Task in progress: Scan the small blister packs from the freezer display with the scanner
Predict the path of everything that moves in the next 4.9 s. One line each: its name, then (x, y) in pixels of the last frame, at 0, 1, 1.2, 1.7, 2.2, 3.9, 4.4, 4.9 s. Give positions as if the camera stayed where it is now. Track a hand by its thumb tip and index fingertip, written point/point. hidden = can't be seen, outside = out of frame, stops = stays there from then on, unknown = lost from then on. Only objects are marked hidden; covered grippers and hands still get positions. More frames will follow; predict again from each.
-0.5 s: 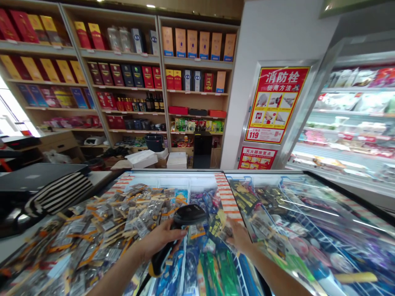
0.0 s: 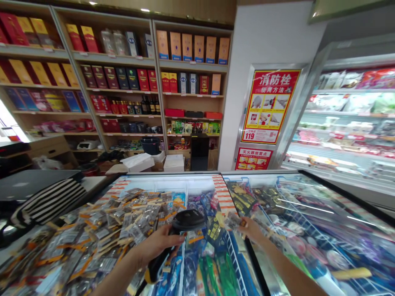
black and yellow barcode scanner: (178, 232) (180, 221) (181, 221) (167, 218) (143, 217) (186, 217) (186, 217) (139, 230)
small clear snack pack with orange edges: hidden (221, 198) (221, 201) (217, 205) hidden hidden hidden hidden
left hand: (187, 239)/(181, 242) (185, 238)/(180, 232) (181, 239)/(179, 231) (172, 231)/(167, 230) (154, 217)/(145, 229) (195, 214)/(190, 222) (195, 217)/(188, 227) (152, 221)/(146, 234)
right hand: (239, 229)/(238, 224) (233, 202)/(226, 196) (233, 203)/(225, 197) (228, 208)/(221, 203) (210, 225)/(208, 216) unknown

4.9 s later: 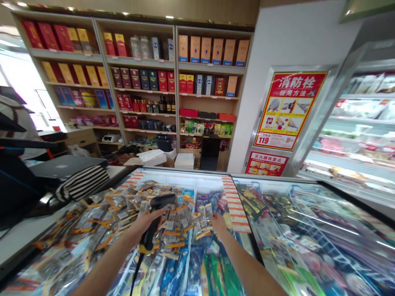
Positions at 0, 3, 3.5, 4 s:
black and yellow barcode scanner: (156, 214) (182, 210) stops
small clear snack pack with orange edges: (206, 215) (231, 192) hidden hidden
left hand: (168, 208)/(162, 219) (191, 208)/(187, 215) (193, 207)/(186, 215) (193, 210)/(186, 220)
right hand: (212, 216)/(208, 218) (231, 195)/(232, 193) unknown

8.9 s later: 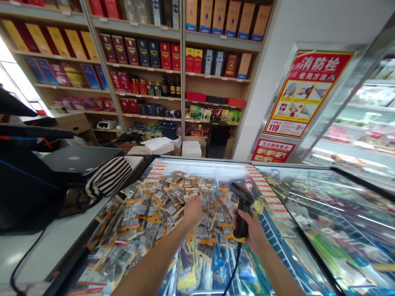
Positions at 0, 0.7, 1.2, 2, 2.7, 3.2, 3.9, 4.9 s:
black and yellow barcode scanner: (243, 210) (273, 210) (290, 217) (308, 218) (282, 200) (264, 202) (326, 216) (303, 218)
small clear snack pack with orange edges: (206, 200) (217, 188) (239, 173) (259, 171) (244, 166) (230, 164) (267, 188) (278, 199)
left hand: (206, 213)/(206, 199) (216, 195)/(214, 192) (238, 179)/(235, 176) (256, 178)/(254, 174) (240, 171)/(237, 169) (227, 169)/(224, 167) (263, 197)/(261, 191) (228, 193)/(230, 193)
right hand: (238, 209)/(238, 209) (266, 202)/(266, 209) (282, 205)/(281, 218) (301, 202)/(298, 211) (273, 191)/(277, 203) (257, 190)/(257, 199) (315, 208)/(319, 217) (292, 208)/(296, 220)

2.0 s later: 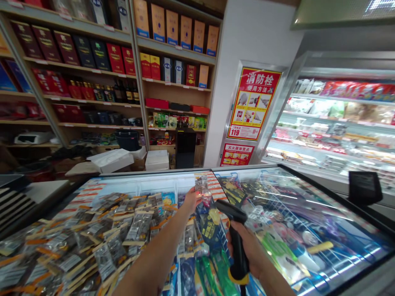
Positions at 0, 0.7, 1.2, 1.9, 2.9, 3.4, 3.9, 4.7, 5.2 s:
black and yellow barcode scanner: (236, 237) (215, 219) (193, 226) (263, 223) (238, 234) (220, 229) (211, 229) (204, 238) (233, 225)
small clear snack pack with orange edges: (201, 184) (185, 182) (167, 182) (209, 203) (215, 216) hidden hidden hidden hidden
small clear snack pack with orange edges: hidden hidden hidden hidden (172, 226) (174, 190) (177, 186) (166, 193) (189, 206)
left hand: (202, 192)/(201, 187) (187, 186)/(185, 183) (172, 185)/(170, 183) (212, 211)/(212, 204) (171, 216)/(173, 216) (169, 198)/(165, 198) (174, 196)/(171, 198) (165, 204)/(160, 208) (187, 215)/(186, 216)
right hand: (229, 220)/(229, 229) (207, 209)/(210, 223) (186, 212)/(188, 224) (254, 215)/(258, 225) (228, 224)/(232, 238) (213, 217)/(211, 224) (205, 214)/(203, 224) (196, 223)/(198, 238) (224, 215)/(231, 226)

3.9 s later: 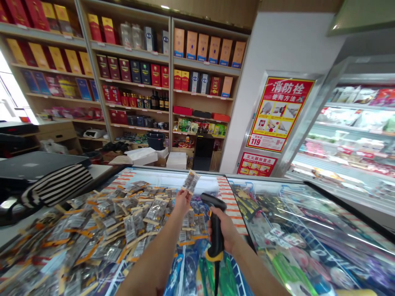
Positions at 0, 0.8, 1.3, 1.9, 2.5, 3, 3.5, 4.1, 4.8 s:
black and yellow barcode scanner: (215, 222) (208, 227) (238, 226) (241, 223) (210, 219) (191, 225) (166, 234) (179, 234) (209, 226)
small clear snack pack with orange edges: (191, 182) (181, 186) (199, 203) hidden hidden hidden hidden hidden hidden
small clear snack pack with orange edges: hidden hidden hidden hidden (178, 215) (155, 210) (160, 203) (164, 195) (186, 198)
left hand: (188, 190)/(184, 191) (179, 195)/(175, 197) (197, 210)/(196, 210) (196, 227)/(197, 219) (179, 235)/(179, 226) (149, 208)/(150, 206) unknown
right hand: (212, 208)/(209, 216) (203, 213)/(202, 226) (230, 215)/(235, 227) (232, 216)/(237, 224) (202, 212)/(206, 224) (185, 215)/(187, 228) (163, 222)/(158, 239) (173, 219)/(171, 232) (204, 212)/(204, 222)

